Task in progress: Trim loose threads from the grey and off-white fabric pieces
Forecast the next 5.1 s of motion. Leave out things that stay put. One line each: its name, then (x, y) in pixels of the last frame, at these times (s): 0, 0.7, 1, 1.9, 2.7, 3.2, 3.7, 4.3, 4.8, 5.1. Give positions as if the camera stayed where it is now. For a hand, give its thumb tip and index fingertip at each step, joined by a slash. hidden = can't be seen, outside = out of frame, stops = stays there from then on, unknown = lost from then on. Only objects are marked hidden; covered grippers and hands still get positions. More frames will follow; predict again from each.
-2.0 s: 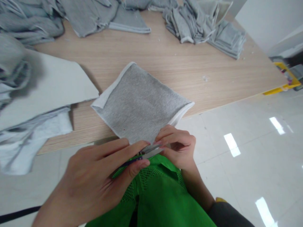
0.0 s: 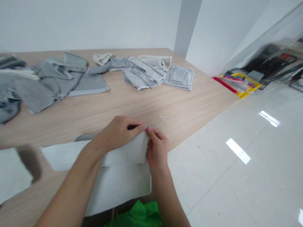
thread snips with purple handle: (136, 127) (123, 138) (122, 144) (126, 143) (135, 133) (138, 131) (135, 132) (132, 133) (132, 133) (131, 127)
grey and off-white fabric piece: (118, 169) (116, 174) (111, 176) (113, 174) (116, 170) (117, 170) (115, 171) (114, 170) stops
left hand: (146, 127)/(146, 131) (132, 141)/(133, 134) (130, 147)/(135, 137) (130, 145)/(135, 136) (142, 133)/(144, 131) (144, 132)/(145, 133) (142, 135)/(144, 132) (139, 137)/(141, 130) (138, 134)/(141, 131) (136, 130)/(139, 125)
right hand: (148, 128)/(148, 128) (142, 137)/(144, 136) (139, 141)/(140, 139) (139, 140)/(141, 138) (148, 132)/(148, 132) stops

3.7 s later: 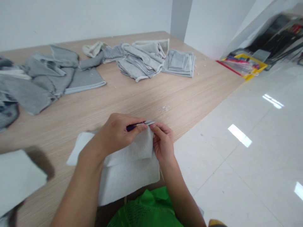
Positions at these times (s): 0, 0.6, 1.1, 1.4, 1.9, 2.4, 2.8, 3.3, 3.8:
thread snips with purple handle: (139, 125) (135, 125) (136, 125) (134, 119) (138, 127) (136, 125) (137, 127) (135, 126) (134, 126)
left hand: (146, 127)/(148, 124) (143, 129)/(144, 122) (143, 126)/(145, 123) (140, 123)/(142, 117) (144, 129)/(146, 123) (142, 128)/(144, 123) (144, 129)/(145, 124) (142, 128)/(143, 122) (141, 128)/(142, 122)

